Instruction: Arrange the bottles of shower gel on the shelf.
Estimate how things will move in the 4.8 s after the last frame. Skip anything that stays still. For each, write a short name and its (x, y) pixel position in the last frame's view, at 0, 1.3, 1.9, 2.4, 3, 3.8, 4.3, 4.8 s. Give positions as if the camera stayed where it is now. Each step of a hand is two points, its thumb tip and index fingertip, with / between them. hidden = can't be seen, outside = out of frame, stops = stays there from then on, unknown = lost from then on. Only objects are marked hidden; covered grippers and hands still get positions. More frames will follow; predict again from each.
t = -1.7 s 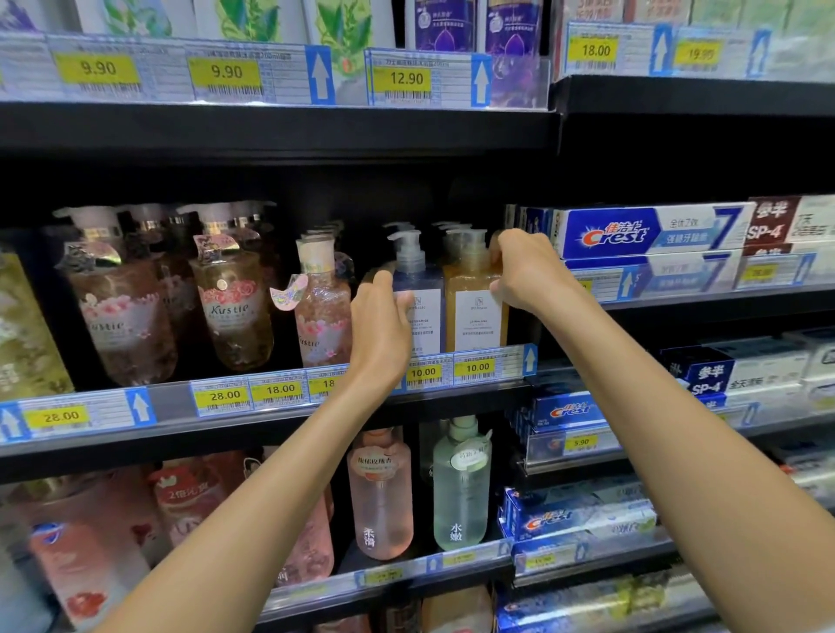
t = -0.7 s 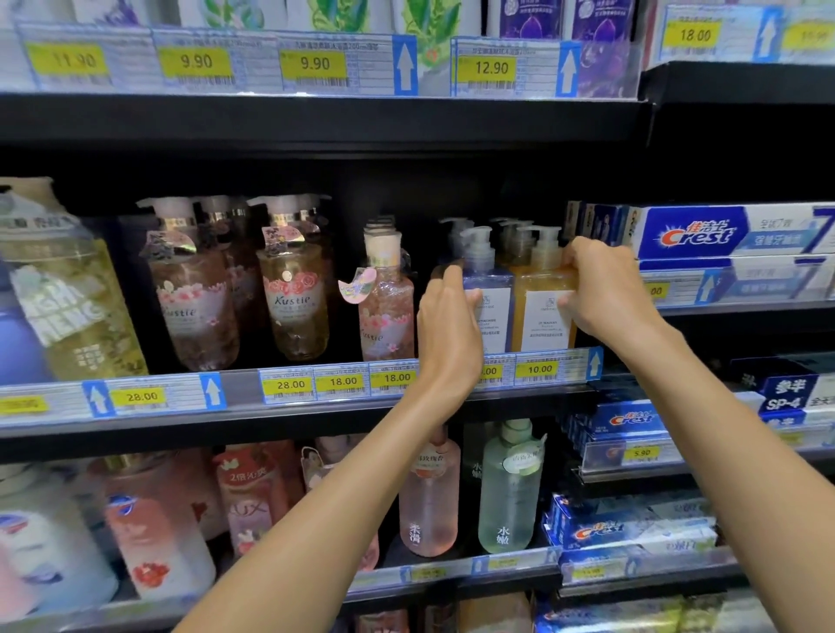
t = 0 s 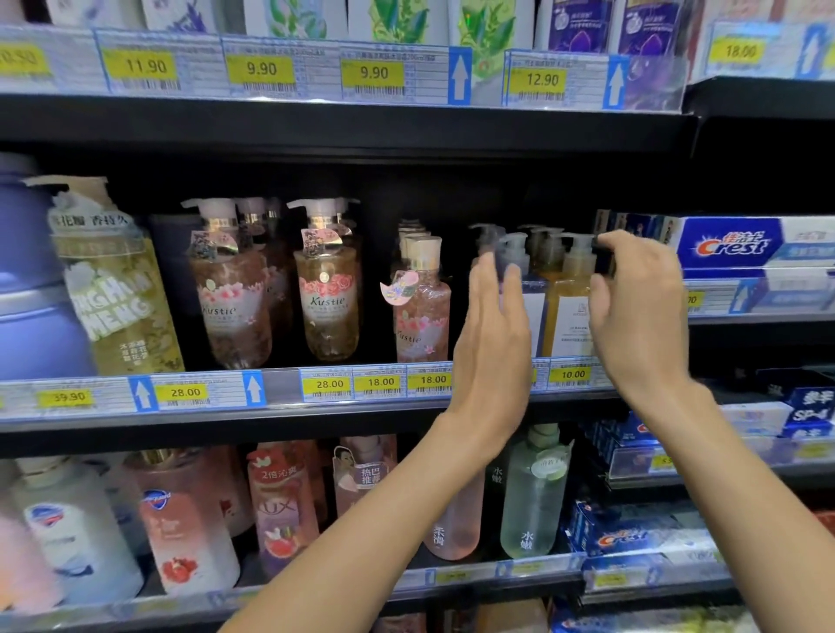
pink Kustie cherry blossom pump bottle: (230, 292) (230, 292) (230, 292) (229, 287) (240, 293) (231, 298) (230, 295) (231, 313)
golden Kustie rose pump bottle: (327, 290) (327, 290) (327, 290) (327, 282) (324, 290) (322, 295) (325, 291) (321, 307)
left hand: (500, 321)/(499, 259) (347, 424)/(370, 389) (347, 425)/(367, 393) (235, 312)/(209, 309) (257, 313)/(214, 312) (244, 317)/(200, 320) (239, 315)/(199, 320) (89, 530)/(81, 519)
right hand: (602, 274)/(604, 241) (400, 328)/(440, 318) (406, 332)/(449, 315) (295, 310)/(322, 325) (282, 320)/(334, 310) (301, 321)/(340, 312) (306, 317)/(350, 307) (249, 569)/(275, 521)

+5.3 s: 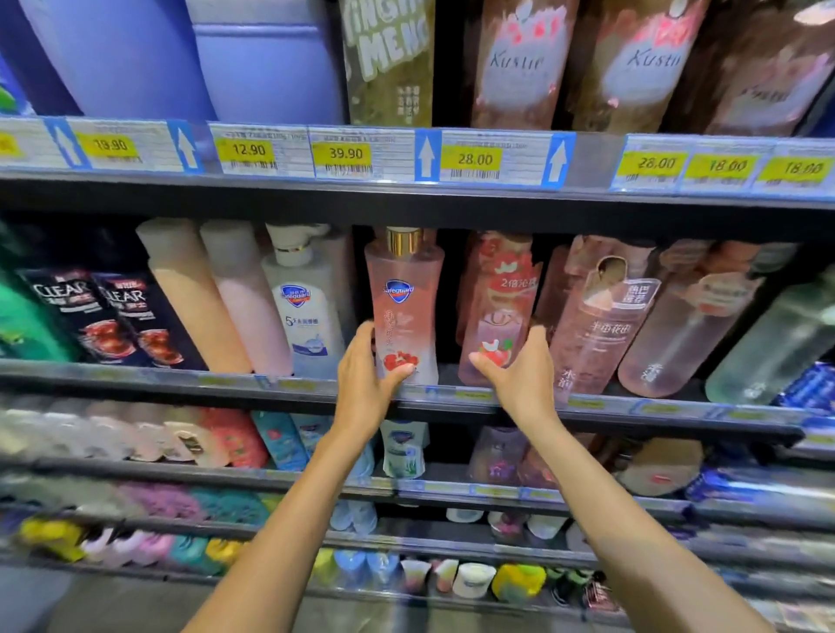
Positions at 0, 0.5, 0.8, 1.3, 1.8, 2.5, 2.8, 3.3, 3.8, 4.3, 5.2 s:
pink Safeguard pomegranate bottle: (403, 313) (404, 310) (399, 309) (365, 312) stops
clear pink petal pump bottle: (598, 326) (598, 326) (598, 326) (598, 326) (584, 326) (567, 326) (560, 324) (545, 322) stops
frosted pink pump bottle: (689, 326) (689, 326) (689, 326) (689, 326) (672, 327) (661, 333) (657, 331) (647, 330) stops
frosted green pump bottle: (780, 342) (780, 342) (780, 342) (780, 342) (780, 342) (780, 342) (780, 342) (780, 342) (775, 334) (755, 333) (735, 320)
left hand: (413, 364)/(389, 332) (411, 355)/(387, 338) (408, 355)/(386, 342) (544, 395)/(518, 362) (598, 360)/(567, 357) (590, 359)/(566, 357) (597, 358)/(572, 354) (684, 426)/(704, 409) (691, 420)/(709, 411) (683, 425)/(693, 413) (684, 434)/(695, 415)
right hand: (472, 355)/(512, 346) (474, 356)/(512, 346) (472, 359)/(506, 346) (658, 381)/(701, 362) (631, 357)/(695, 354) (640, 366)/(690, 356) (641, 365)/(690, 356) (780, 388)/(828, 363) (737, 371)/(785, 331) stops

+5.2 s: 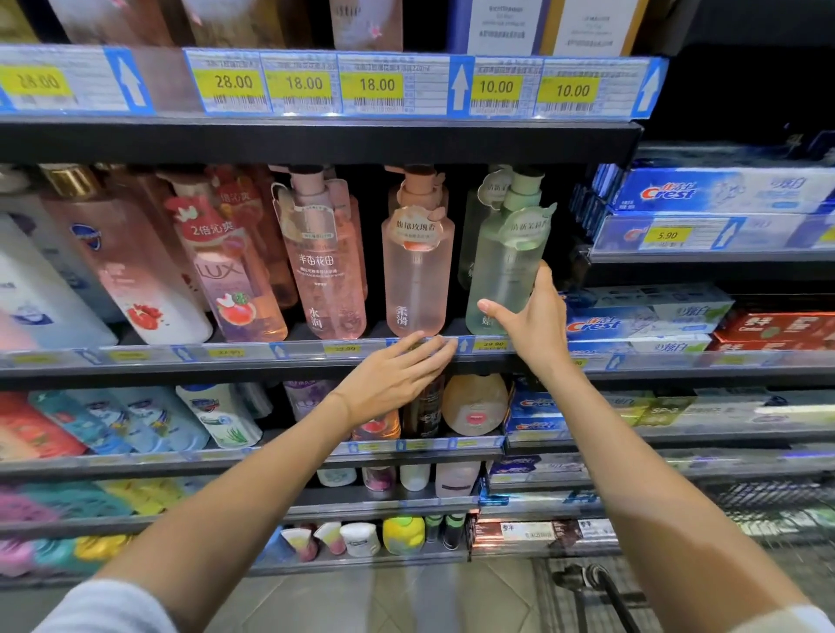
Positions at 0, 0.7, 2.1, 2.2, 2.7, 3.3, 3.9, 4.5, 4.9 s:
left hand: (422, 368)/(447, 351) (399, 464)/(388, 439) (424, 418)/(403, 406) (424, 418)/(399, 404) (435, 446)/(415, 425) (418, 431)/(402, 416) (324, 439)/(294, 416) (325, 422)/(304, 411) (322, 422)/(296, 427)
right hand: (479, 300)/(528, 266) (481, 431)/(500, 400) (468, 405)/(493, 416) (471, 405)/(492, 411) (473, 410)/(502, 421) (475, 411)/(503, 417) (367, 435)/(398, 408) (366, 422)/(395, 410) (362, 426)/(394, 409)

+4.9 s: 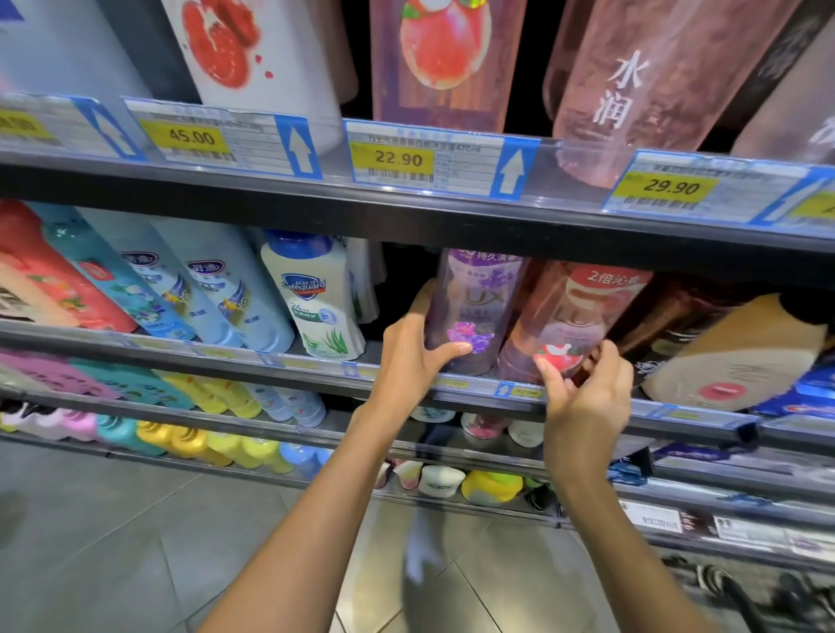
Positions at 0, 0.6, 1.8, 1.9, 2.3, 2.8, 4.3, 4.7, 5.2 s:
purple Lux bottle: (472, 311) (473, 304) (465, 339) stops
white Liushen bottle with green cap: (433, 414) (433, 414) (433, 414) (437, 395) stops
white and magenta Lux pump bottle: (484, 428) (484, 428) (484, 428) (494, 415) stops
white Liushen bottle with beige cap: (378, 402) (378, 402) (378, 402) (378, 402) (378, 402) (378, 402) (362, 381) (362, 393) (362, 395)
left hand: (468, 342)/(429, 343) (472, 340)/(437, 287) (428, 417)/(404, 397) (430, 411)/(404, 387) (433, 407)/(421, 389) (433, 411)/(425, 385) (361, 382)/(347, 362) (353, 396)/(352, 376) (350, 401)/(351, 381)
right hand: (541, 360)/(595, 342) (545, 348)/(601, 334) (484, 430)/(508, 423) (480, 426)/(508, 423) (482, 419)/(507, 423) (474, 420)/(491, 411) (417, 457)/(398, 441) stops

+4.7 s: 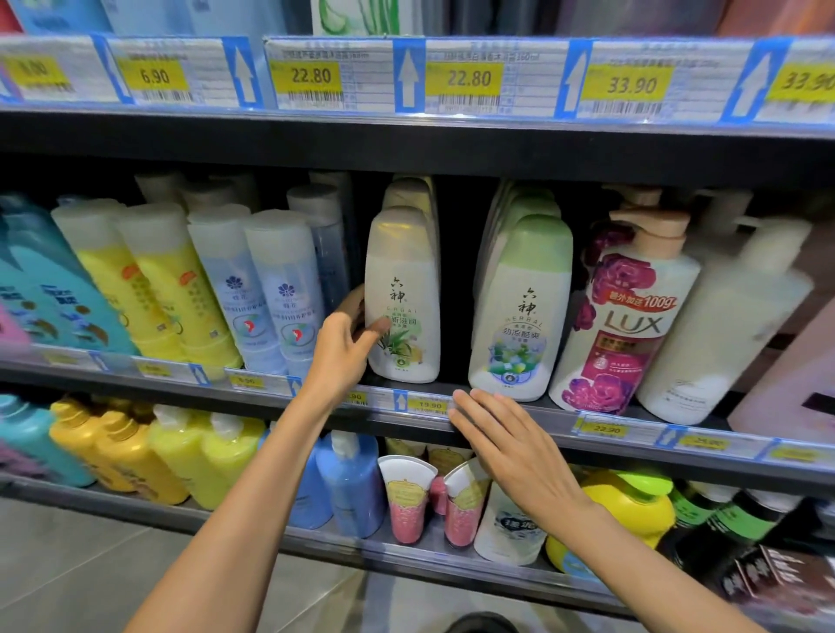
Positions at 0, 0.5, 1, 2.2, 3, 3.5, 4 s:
white and magenta Lux pump bottle: (625, 322) (625, 322) (625, 322) (608, 327) (620, 328) stops
large pale pink pump bottle: (799, 378) (799, 378) (799, 378) (799, 378) (830, 345) (828, 342) (817, 345)
left hand: (384, 320)/(383, 289) (379, 326)/(382, 296) (506, 345)/(470, 331) (512, 347)/(478, 349) (745, 362)/(689, 369) (758, 374)/(698, 367) (763, 375)/(712, 367)
right hand: (491, 431)/(458, 401) (496, 429)/(457, 402) (600, 378)/(656, 348) (587, 375)/(622, 362) (802, 403)/outside (820, 403)/outside (824, 404)/outside

